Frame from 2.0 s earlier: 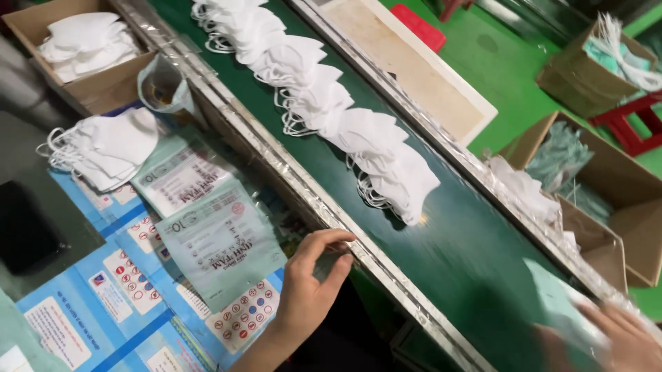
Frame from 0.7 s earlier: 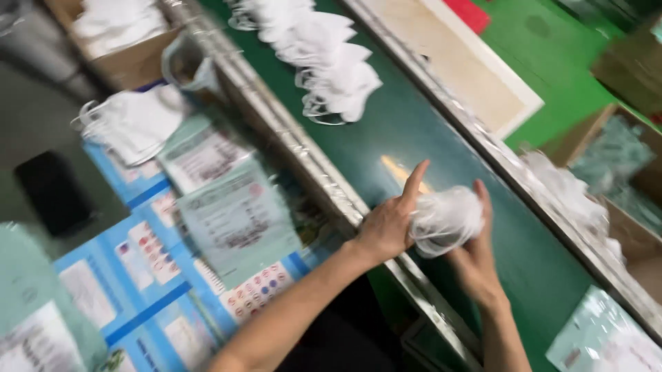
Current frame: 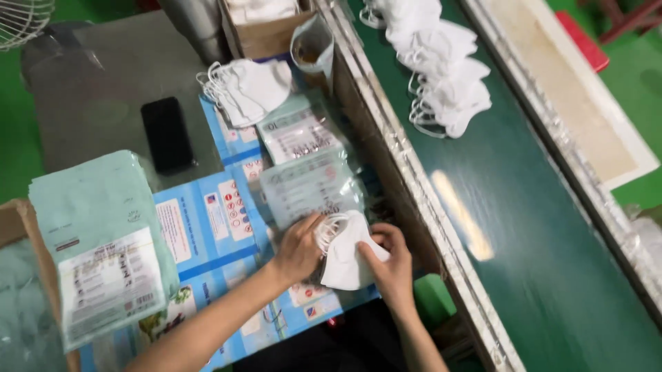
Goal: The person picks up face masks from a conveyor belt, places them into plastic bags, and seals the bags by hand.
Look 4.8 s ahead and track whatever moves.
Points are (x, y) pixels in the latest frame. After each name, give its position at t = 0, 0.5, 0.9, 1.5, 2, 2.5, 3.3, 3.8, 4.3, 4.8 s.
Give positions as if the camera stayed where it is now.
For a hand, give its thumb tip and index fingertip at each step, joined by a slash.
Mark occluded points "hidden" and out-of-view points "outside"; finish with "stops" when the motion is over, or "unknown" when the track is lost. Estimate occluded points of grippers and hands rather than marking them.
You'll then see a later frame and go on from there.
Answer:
stack of white masks: (344, 249) (349, 232) (355, 226) (380, 245) hidden hidden hidden hidden hidden hidden
green plastic mask bag: (310, 191) (309, 200) (321, 183) (368, 239) (414, 300) outside outside outside hidden hidden
stack of white masks: (450, 91) (450, 91) (450, 91) (450, 91) (450, 91) (450, 91) (539, 249) (522, 260) (516, 240) (361, 191)
green plastic mask bag: hidden hidden hidden (304, 141) (304, 141) (304, 141) (304, 141) (304, 141) (304, 141) (290, 133)
left hand: (324, 241)/(327, 229) (344, 249)/(338, 251) (341, 226)/(333, 208) (366, 261)/(370, 239) (369, 254)/(367, 254) (440, 297)/(446, 264) (497, 243)/(515, 209) (499, 265)/(527, 224) (459, 253)/(471, 199) (321, 165)/(326, 153)
right hand: (361, 249)/(365, 238) (368, 230)/(376, 215) (376, 228)/(388, 208) (401, 267)/(404, 250) (461, 272)/(460, 264) (516, 339)/(554, 321) (542, 278)/(626, 235) (492, 278)/(554, 235) (532, 261)/(534, 242) (383, 190)/(381, 176)

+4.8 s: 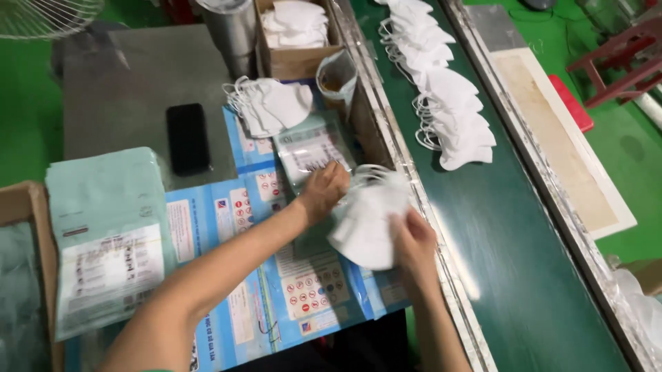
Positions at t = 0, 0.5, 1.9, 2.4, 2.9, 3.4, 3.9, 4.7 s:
stack of white masks: (370, 219) (359, 236) hidden hidden hidden hidden hidden hidden
green plastic mask bag: (313, 157) (331, 177) (409, 290) (390, 336) outside stops
stack of white masks: (455, 119) (455, 119) (455, 119) (455, 119) (455, 119) (506, 275) (530, 309) (521, 302)
left hand: (336, 190)/(342, 179) (344, 218)/(343, 214) (383, 299)/(382, 289) (406, 315)/(399, 309) (440, 299)/(448, 281) (483, 257)/(504, 228) (508, 311)/(534, 258) (495, 307)/(499, 225)
right hand: (395, 219)/(393, 206) (364, 224)/(376, 220) (447, 283)/(450, 267) unknown

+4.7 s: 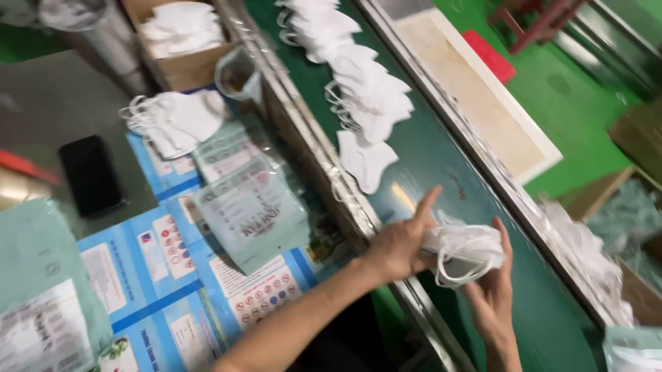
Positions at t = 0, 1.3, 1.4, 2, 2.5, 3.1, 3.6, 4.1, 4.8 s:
stack of white masks: (463, 251) (306, 260) (302, 263) (299, 238) (311, 221) hidden hidden hidden hidden
green plastic mask bag: (251, 212) (236, 227) (237, 217) (268, 209) (296, 215) (346, 275) (486, 343) outside outside
single white mask: (365, 160) (365, 160) (365, 160) (365, 160) (365, 160) (365, 160) (365, 160) (371, 222) hidden
stack of white masks: (369, 95) (369, 95) (369, 95) (369, 95) (369, 95) (369, 95) (369, 95) (449, 159) (518, 266)
left hand: (440, 261)/(432, 182) (278, 259)/(281, 250) (273, 251)/(273, 246) (301, 253)/(291, 235) (346, 348)/(342, 335) (316, 271)/(315, 266) (417, 313)/(412, 267) (351, 217)/(354, 212) (495, 265)/(525, 240)
right hand: (451, 269)/(492, 222) (322, 248)/(321, 241) (317, 253)/(316, 249) (317, 239)/(327, 223) (343, 256)/(341, 246) (397, 271)/(404, 257) (501, 342)/(503, 327) (447, 193)/(440, 152) (521, 287)/(619, 277)

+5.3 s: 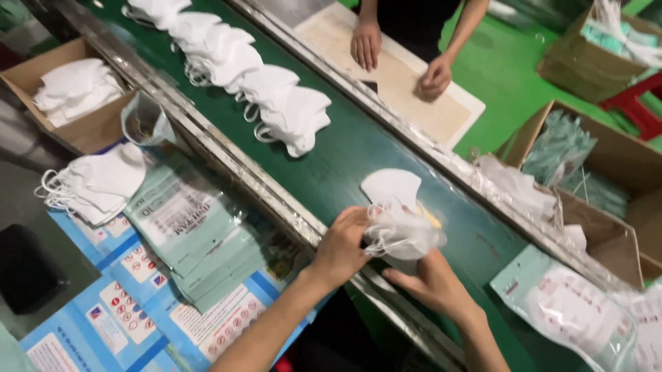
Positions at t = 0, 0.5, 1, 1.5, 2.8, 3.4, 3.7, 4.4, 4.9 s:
stack of white masks: (401, 231) (392, 269) (413, 236) (402, 231) (249, 262) (240, 240) (275, 251) hidden hidden
green plastic mask bag: (181, 219) (181, 219) (181, 219) (181, 219) (210, 204) (232, 220) (277, 251) (319, 287) (374, 299)
left hand: (376, 247)/(382, 216) (373, 264)/(383, 240) (395, 256)/(394, 195) (368, 257)/(358, 216) (241, 272)/(219, 262) (262, 266)/(262, 258) (340, 319)/(337, 306) (279, 271)/(280, 266) (333, 283)/(328, 271)
right hand: (387, 273)/(392, 229) (416, 243)/(419, 221) (405, 277)/(439, 206) (415, 240)/(413, 227) (270, 250)/(278, 234) (291, 270)/(285, 255) (341, 261)/(333, 243) (372, 253)/(371, 245) (414, 282)/(418, 275)

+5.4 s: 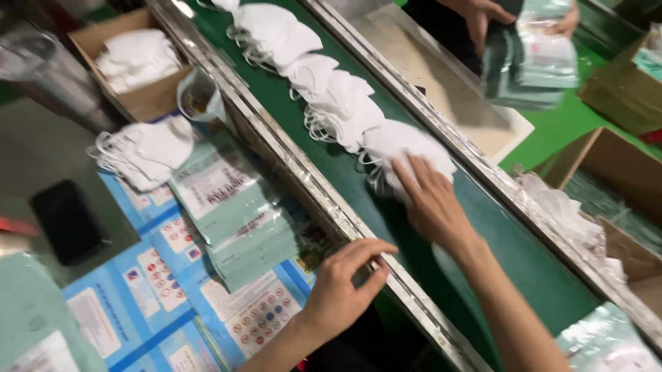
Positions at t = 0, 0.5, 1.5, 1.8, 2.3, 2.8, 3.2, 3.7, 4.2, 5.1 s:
stack of white masks: (405, 157) (485, 237) (376, 223) (240, 222) (233, 241) (267, 272) (294, 251) (294, 266) hidden hidden
green plastic mask bag: (217, 186) (217, 186) (194, 189) (204, 182) (174, 208) (235, 207) (235, 220) (292, 265) (343, 285) (617, 340)
left hand: (385, 265)/(390, 246) (439, 247)/(440, 208) (232, 213)/(235, 212) (245, 201)/(246, 199) (229, 236)/(230, 225) (245, 255)/(217, 239) (287, 245)/(276, 231) (352, 347)/(357, 330) (276, 283)/(278, 266) (360, 264)/(365, 250)
right hand: (415, 208)/(396, 160) (476, 267)/(520, 220) (415, 218)/(412, 213) (289, 201)/(278, 195) (275, 214)/(275, 216) (319, 227)/(319, 216) (334, 244)/(336, 232) (351, 261)/(347, 255) (392, 269)/(417, 245) (518, 324)/(552, 284)

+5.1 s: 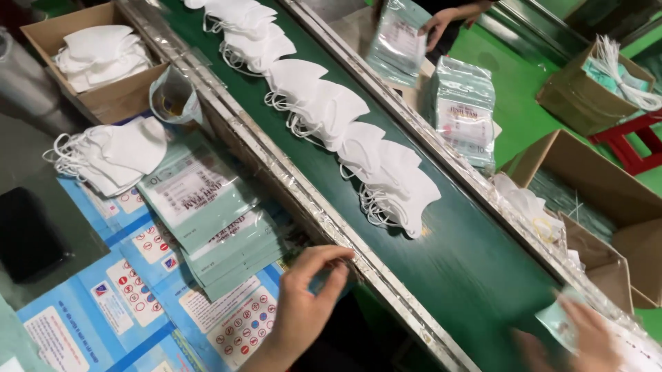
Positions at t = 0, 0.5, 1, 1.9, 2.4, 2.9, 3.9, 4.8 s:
green plastic mask bag: (595, 333) (620, 340) (620, 340) hidden hidden hidden hidden hidden
stack of white masks: (386, 176) (366, 187) (420, 245) (289, 221) (269, 249) (278, 250) hidden hidden
green plastic mask bag: (191, 191) (191, 191) (191, 191) (178, 191) (205, 232) (208, 218) (307, 311) (552, 301)
left hand: (348, 269)/(353, 254) (374, 228)/(367, 179) (416, 270)/(405, 191) (229, 212)/(229, 203) (226, 240)/(225, 230) (260, 256)/(244, 233) (308, 289)/(306, 273) (324, 278)/(319, 248)
right hand: (502, 321)/(533, 281) (401, 211)/(385, 187) (407, 265)/(441, 213) (310, 218)/(305, 208) (270, 240)/(279, 237) (292, 239)/(295, 214) (327, 296)/(325, 282) (553, 342)/(578, 308)

